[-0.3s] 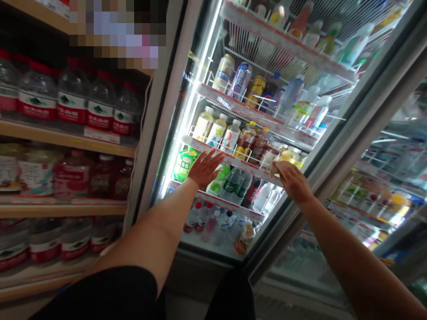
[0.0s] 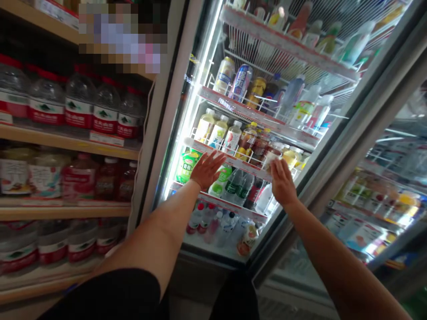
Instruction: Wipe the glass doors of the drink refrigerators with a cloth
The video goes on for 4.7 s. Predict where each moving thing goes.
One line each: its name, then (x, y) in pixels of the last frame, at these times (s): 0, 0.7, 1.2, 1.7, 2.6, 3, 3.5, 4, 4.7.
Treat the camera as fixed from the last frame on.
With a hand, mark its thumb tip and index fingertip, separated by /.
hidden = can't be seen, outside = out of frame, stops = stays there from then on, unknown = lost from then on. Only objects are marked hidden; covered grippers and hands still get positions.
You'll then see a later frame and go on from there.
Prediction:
small beige cloth: (273, 164) (276, 164) (278, 161) (255, 168) (261, 161) (272, 163) (269, 165) (259, 175) (265, 174)
right hand: (277, 177)/(272, 161) (282, 174)/(274, 160) (275, 169)/(280, 155) (267, 174)/(257, 164) (269, 170)/(262, 156) (279, 175)/(273, 161) (278, 178)/(273, 164) (271, 183)/(261, 173) (277, 182)/(268, 171)

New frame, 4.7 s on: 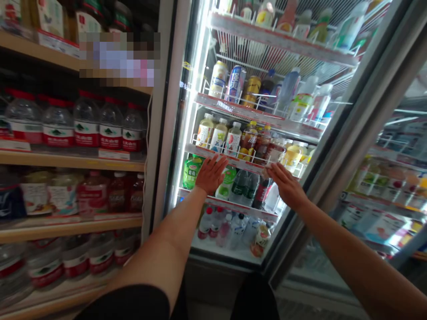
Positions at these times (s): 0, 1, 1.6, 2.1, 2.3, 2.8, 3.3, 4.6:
small beige cloth: (269, 172) (250, 163) (245, 171) (238, 183) (236, 192) (223, 191) (211, 190) (216, 166)
left hand: (223, 174)/(228, 161) (223, 174)/(227, 161) (255, 192)/(261, 175) (239, 201)/(252, 191) (232, 209)/(247, 204) unknown
right hand: (283, 179)/(272, 169) (261, 171)/(249, 158) (248, 185)/(247, 166) (271, 199)/(277, 167) (269, 198)/(276, 167) (269, 194)/(276, 167) (268, 195)/(277, 168) (271, 200)/(277, 170)

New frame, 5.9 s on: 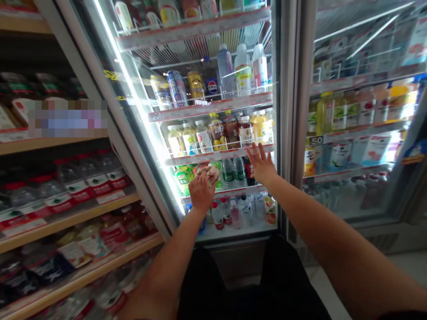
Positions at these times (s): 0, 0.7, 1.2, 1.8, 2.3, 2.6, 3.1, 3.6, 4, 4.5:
small beige cloth: (207, 175) (206, 175) (204, 173) (209, 182) (216, 181) (208, 169) (208, 168) (206, 167) stops
left hand: (215, 181)/(210, 175) (209, 180)/(209, 172) (207, 186)/(212, 174) (209, 186)/(217, 179) (214, 188)/(224, 182) (210, 177)/(218, 168) (211, 177)/(218, 170) (209, 174)/(216, 165) (210, 171)/(215, 163) (210, 169)/(216, 162)

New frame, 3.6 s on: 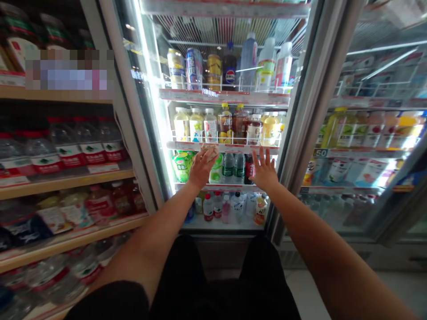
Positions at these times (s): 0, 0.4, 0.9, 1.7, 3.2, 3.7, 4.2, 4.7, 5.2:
small beige cloth: (209, 156) (209, 153) (209, 153) (233, 168) (223, 164) (208, 169) (201, 169) (200, 172) (188, 168)
left hand: (211, 165)/(219, 157) (212, 162)/(219, 155) (213, 160)/(220, 153) (232, 172)/(240, 167) (222, 171)/(229, 168) (209, 174)/(215, 172) (200, 175)/(209, 172) (199, 177)/(207, 175) (186, 175)/(197, 169)

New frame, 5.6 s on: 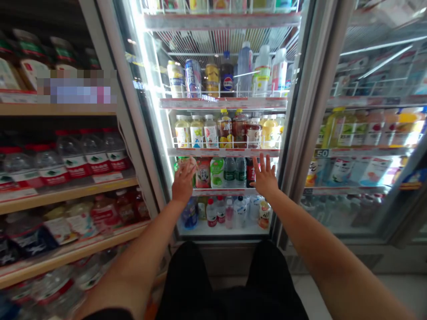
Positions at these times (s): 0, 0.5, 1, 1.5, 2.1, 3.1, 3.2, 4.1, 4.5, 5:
small beige cloth: (189, 166) (213, 170) (222, 164) (231, 161) (229, 172) (243, 162) (248, 153) (236, 161) (237, 165) (223, 175)
left hand: (190, 176)/(197, 167) (210, 178)/(221, 173) (220, 171)/(230, 167) (227, 167)/(237, 165) (220, 173)/(222, 160) (212, 177)/(214, 159) (214, 176)/(214, 159) (212, 174)/(211, 162) (205, 180)/(203, 168) (205, 180)/(202, 168)
right hand: (251, 183)/(253, 157) (251, 183)/(253, 157) (251, 184)/(253, 157) (250, 183)/(253, 158) (236, 176)/(226, 169) (252, 163)/(242, 155) (255, 157)/(246, 149) (241, 165)/(233, 158) (243, 171)/(236, 162) (231, 178)/(222, 170)

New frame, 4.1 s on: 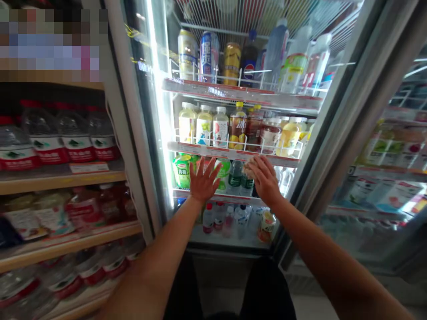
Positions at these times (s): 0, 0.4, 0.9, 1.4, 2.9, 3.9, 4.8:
small beige cloth: (251, 169) (251, 174) (233, 184) (233, 187) (230, 166) (253, 202) (248, 194)
left hand: (217, 179)/(220, 165) (208, 184)/(208, 171) stops
right hand: (256, 174)/(247, 164) (257, 181)/(250, 169) (241, 188)/(232, 178) (241, 190)/(232, 182) (235, 174)/(229, 162) (262, 205)/(254, 196) (256, 197)/(251, 187)

